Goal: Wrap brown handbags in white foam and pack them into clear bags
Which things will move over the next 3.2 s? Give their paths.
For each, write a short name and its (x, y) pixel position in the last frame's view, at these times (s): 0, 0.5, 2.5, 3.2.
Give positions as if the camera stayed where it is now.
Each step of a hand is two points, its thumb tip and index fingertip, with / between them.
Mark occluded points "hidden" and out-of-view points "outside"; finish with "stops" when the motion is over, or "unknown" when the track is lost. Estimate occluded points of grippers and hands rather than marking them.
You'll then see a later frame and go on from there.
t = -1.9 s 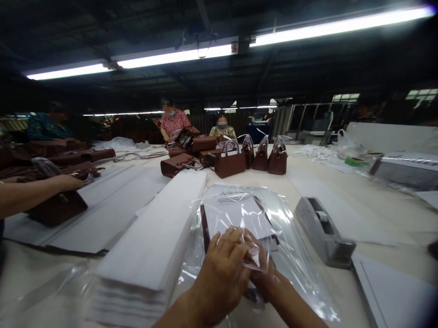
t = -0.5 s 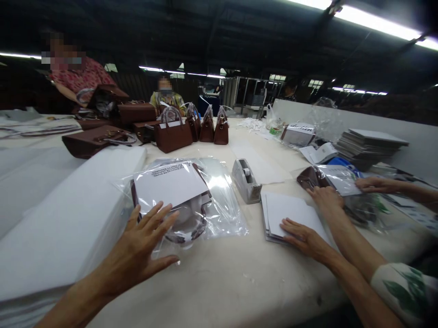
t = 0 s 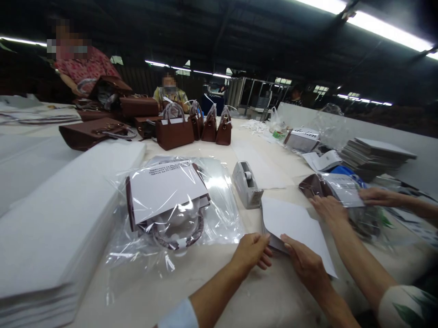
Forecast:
foam-wrapped brown handbag in clear bag: (168, 200) (168, 200) (167, 190) (170, 186)
white and tan cardboard sheet: (296, 232) (294, 216) outside hidden
left hand: (270, 237)/(271, 246) (275, 235)/(276, 240) (168, 229)/(168, 224) (169, 204)/(170, 196)
right hand: (286, 249)/(281, 238) (285, 248)/(278, 239) (247, 283)/(244, 269) unknown

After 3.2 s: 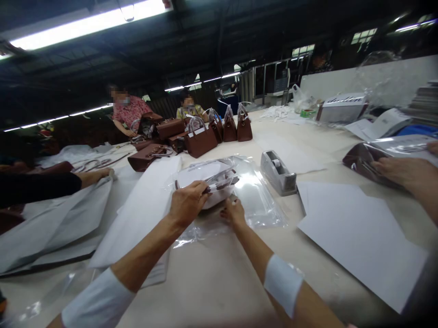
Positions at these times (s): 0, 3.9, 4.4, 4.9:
foam-wrapped brown handbag in clear bag: (207, 182) (196, 284) (200, 280) (203, 266)
left hand: (209, 194)/(209, 187) (115, 260)/(121, 258) (160, 236)/(165, 204) (168, 208)/(168, 213)

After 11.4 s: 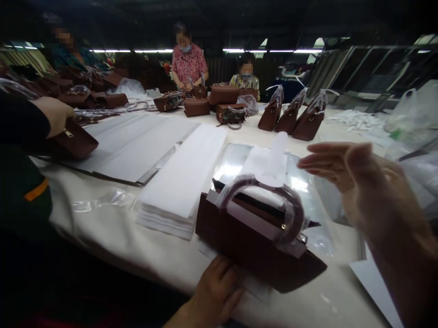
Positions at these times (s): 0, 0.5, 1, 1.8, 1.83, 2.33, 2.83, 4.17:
brown handbag with wrapped handles: (255, 239) (272, 264) (272, 264) (272, 264) (272, 264) (268, 238) (269, 240) (268, 249)
white foam wrapping sheet: (264, 169) (257, 184) (264, 121) (293, 142) (291, 150) (251, 176) (249, 181) (252, 188)
right hand: (309, 167)/(298, 164) (279, 164)/(279, 170) (273, 137)/(265, 133) (299, 144)/(288, 146) (299, 152)/(290, 155) (281, 175)/(269, 180) (272, 180)/(272, 191) (279, 178)/(258, 172)

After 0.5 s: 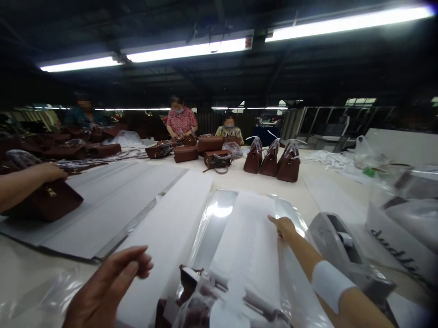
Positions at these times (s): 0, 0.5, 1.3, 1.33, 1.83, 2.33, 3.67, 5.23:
brown handbag with wrapped handles: (219, 310) (219, 310) (219, 310) (219, 310) (242, 319) outside outside (238, 318)
white foam wrapping sheet: (250, 241) (240, 182) (269, 219) (270, 226) (234, 251) (227, 270) (229, 290) outside
right hand: (271, 215)/(271, 222) (250, 203)/(243, 195) (274, 231)/(265, 224) (277, 238)/(270, 233) (268, 254)/(255, 260) (254, 276)/(256, 296) (260, 279)/(234, 265) (266, 323)/(266, 293)

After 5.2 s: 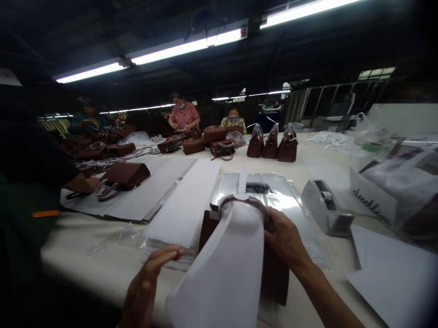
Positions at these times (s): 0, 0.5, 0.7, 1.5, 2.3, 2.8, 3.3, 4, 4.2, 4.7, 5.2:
brown handbag with wrapped handles: (246, 255) (252, 256) (255, 255) (256, 244) (267, 246) (251, 233) (259, 237) (255, 229) (255, 228) (261, 229) (260, 230)
white foam wrapping sheet: (222, 269) (215, 273) (217, 262) (268, 265) (237, 271) (220, 186) (249, 174) (260, 173) (261, 184) (261, 227) (260, 228)
left hand: (161, 283)/(181, 256) (211, 236)/(211, 241) (202, 236)/(210, 233) (201, 216)/(227, 243) (251, 219)/(243, 220) (212, 277)/(213, 255) (243, 256)/(242, 256) (265, 197)/(258, 182) (278, 167)/(266, 158) (279, 265)/(288, 255) (278, 271)/(291, 265)
right hand: (258, 225)/(258, 213) (258, 227)/(259, 212) (258, 224)/(259, 211) (263, 222)/(263, 214) (262, 224)/(264, 211) (258, 202)/(262, 195) (262, 206)/(266, 209) (276, 263)/(272, 254) (278, 262)/(273, 252) (285, 262)/(280, 254) (295, 260)/(298, 264)

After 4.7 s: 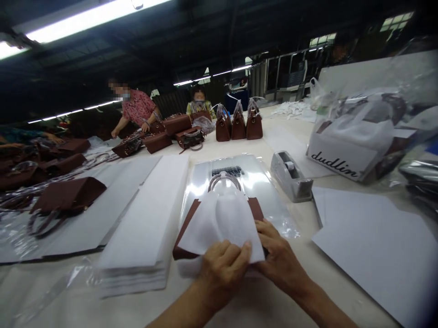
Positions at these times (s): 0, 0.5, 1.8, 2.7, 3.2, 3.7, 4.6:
brown handbag with wrapped handles: (220, 228) (220, 229) (215, 231) (217, 230) (219, 233) (213, 242) (210, 241)
white foam wrapping sheet: (222, 223) (222, 225) (219, 228) (217, 226) (219, 226) (213, 233) (211, 231)
left hand: (244, 261)/(252, 247) (243, 269)/(255, 258) (239, 272)/(252, 268) (243, 283)/(252, 276) (241, 289)/(254, 279) (190, 287)/(191, 278) (184, 254)/(180, 255)
right hand: (252, 253)/(245, 247) (262, 247)/(264, 250) (304, 188)/(308, 191) (250, 262)/(255, 276) (257, 275)/(274, 282) (180, 267)/(186, 222) (191, 240)/(188, 222)

